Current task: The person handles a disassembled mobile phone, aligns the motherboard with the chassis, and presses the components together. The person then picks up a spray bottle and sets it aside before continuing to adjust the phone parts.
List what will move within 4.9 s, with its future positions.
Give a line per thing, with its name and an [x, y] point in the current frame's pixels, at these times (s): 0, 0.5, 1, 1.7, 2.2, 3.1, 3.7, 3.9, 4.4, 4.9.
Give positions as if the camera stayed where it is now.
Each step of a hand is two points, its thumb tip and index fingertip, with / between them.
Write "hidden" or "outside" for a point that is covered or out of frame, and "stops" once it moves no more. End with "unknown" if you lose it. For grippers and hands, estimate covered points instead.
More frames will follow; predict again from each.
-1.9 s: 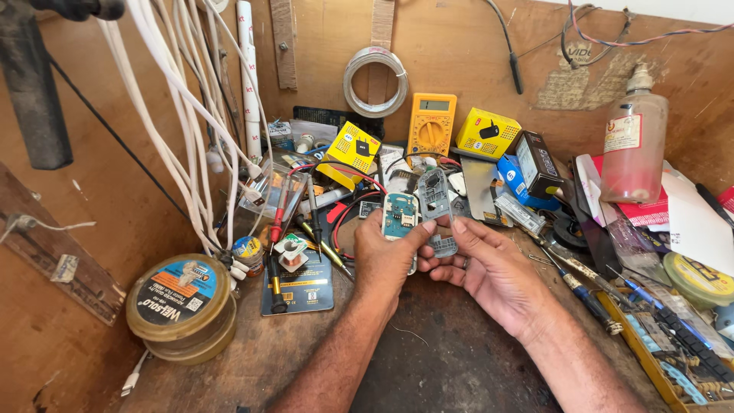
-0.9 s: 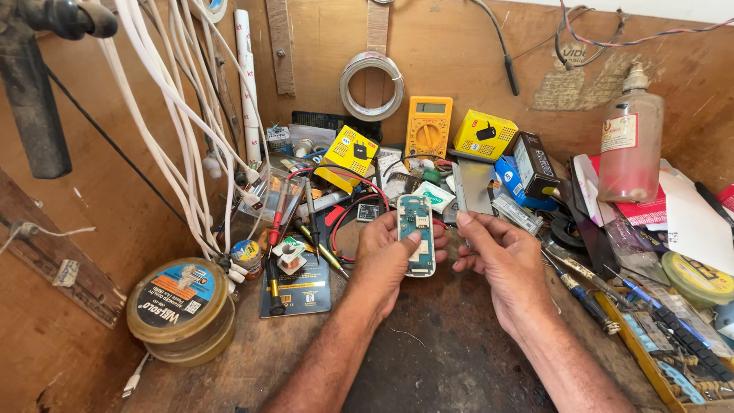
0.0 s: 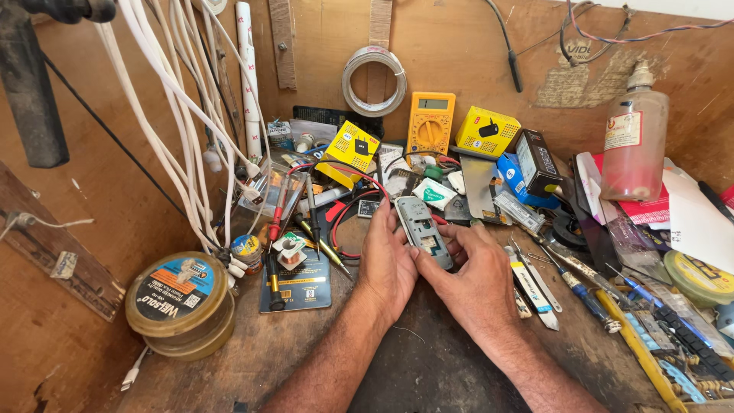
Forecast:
white phone body with green motherboard: [420, 235] [420, 235] [429, 238] [440, 255] [438, 263] [450, 239] [449, 242] [448, 243] [443, 229] [444, 227]
grey phone chassis: [423, 232] [422, 232] [429, 238] [440, 255] [438, 263] [450, 240] [449, 245] [448, 247] [442, 236] [441, 231]
left hand: [380, 201]/[416, 196] [385, 204]/[417, 199] [422, 217]/[427, 205] [437, 218]/[440, 208] [438, 222]/[438, 219] [432, 236]/[439, 228] [425, 240]/[437, 231] [426, 241]/[438, 232] [418, 224]/[422, 215] [418, 221]/[423, 205]
right hand: [418, 258]/[443, 232] [413, 257]/[441, 233] [456, 220]/[452, 227] [454, 225]/[451, 224] [447, 227]/[446, 228] [450, 240]/[451, 223] [448, 245]/[451, 235] [448, 248]/[450, 236] [458, 236]/[460, 224] [451, 238]/[456, 222]

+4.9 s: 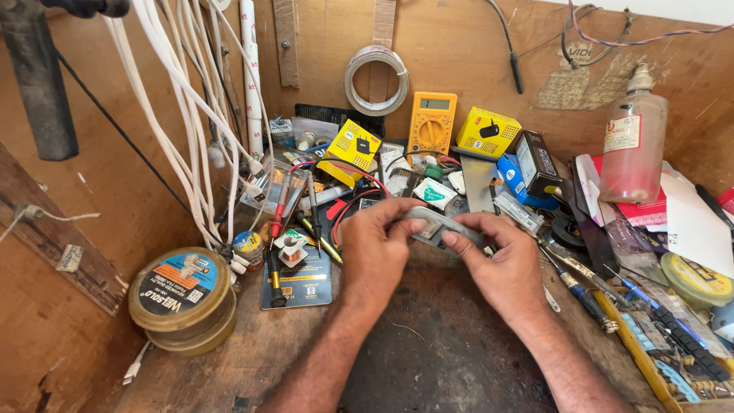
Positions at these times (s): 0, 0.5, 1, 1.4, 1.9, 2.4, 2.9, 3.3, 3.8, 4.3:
white phone body with green motherboard: [443, 226] [437, 220] [446, 215] [450, 209] [441, 239] [441, 239] [430, 246] [427, 245] [431, 246] [339, 207]
grey phone chassis: [440, 231] [437, 220] [446, 217] [450, 214] [440, 244] [440, 243] [430, 247] [427, 247] [431, 248] [339, 207]
left hand: [417, 220]/[423, 204] [417, 210]/[412, 192] [425, 230]/[441, 198] [416, 219]/[418, 198] [429, 240]/[431, 228] [426, 232]/[425, 222] [422, 241]/[419, 226] [423, 238]/[418, 223] [430, 234]/[427, 223] [322, 179]/[328, 176]
right hand: [450, 237]/[455, 222] [444, 249]/[452, 229] [455, 229]/[459, 205] [484, 213]/[480, 202] [444, 246]/[448, 234] [447, 238]/[449, 226] [448, 243]/[448, 233] [449, 241]/[447, 234] [448, 238]/[447, 235] [437, 229]/[434, 229]

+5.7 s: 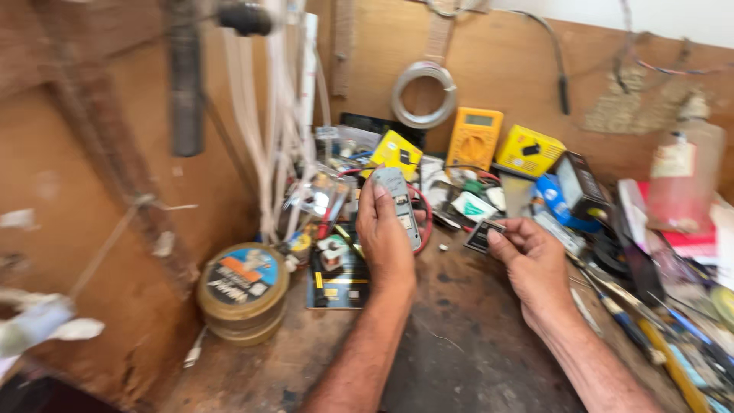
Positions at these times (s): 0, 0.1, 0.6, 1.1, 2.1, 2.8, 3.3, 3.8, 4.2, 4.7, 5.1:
white phone body with green motherboard: [397, 209] [411, 216] [445, 233] [442, 233] [442, 241] [443, 245] [445, 246] [449, 248] [450, 248] [453, 251] [456, 239]
grey phone chassis: [397, 209] [411, 216] [445, 233] [442, 233] [442, 241] [443, 245] [445, 246] [449, 248] [450, 248] [453, 251] [459, 239]
black phone battery: [483, 236] [485, 237] [494, 238] [493, 238] [450, 240] [447, 248] [448, 249] [452, 253] [451, 251] [455, 257] [462, 241]
left hand: [379, 186]/[387, 168] [397, 195]/[403, 173] [434, 213]/[440, 186] [427, 214]/[433, 191] [426, 223]/[437, 201] [428, 227]/[440, 208] [431, 225]/[447, 220] [454, 236]/[447, 218] [423, 214]/[449, 219] [460, 239]/[453, 218] [430, 208]/[449, 204]
right hand: [490, 236]/[491, 228] [493, 237]/[492, 230] [503, 243]/[501, 233] [507, 241]/[495, 228] [463, 259]/[459, 242] [461, 268]/[454, 249] [483, 243]/[472, 237] [471, 246]/[466, 237] [475, 245]/[464, 236] [473, 247]/[466, 239] [451, 262]/[468, 234]

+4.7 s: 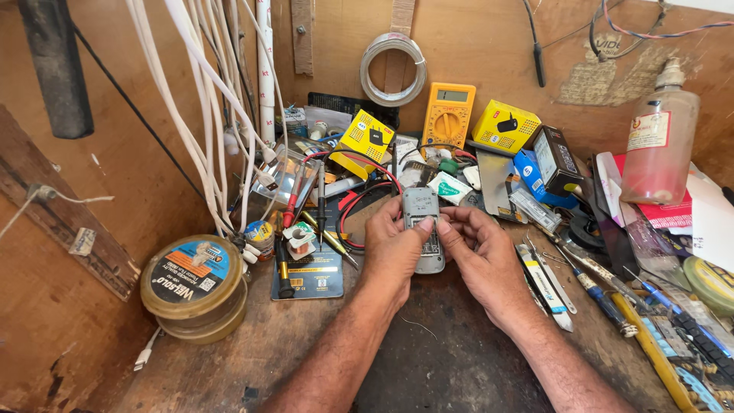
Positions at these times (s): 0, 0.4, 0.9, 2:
white phone body with green motherboard: [423, 231] [425, 217] [455, 187] [512, 213]
grey phone chassis: [423, 231] [427, 218] [455, 187] [512, 213]
black phone battery: [425, 236] [431, 220] hidden [517, 217]
left hand: [430, 218]/[424, 196] [396, 186]/[418, 181] [413, 183]/[429, 182] [443, 234]/[451, 226]
right hand: [442, 225]/[436, 217] [419, 242]/[437, 212] [469, 211]/[469, 188] [504, 222]/[522, 197]

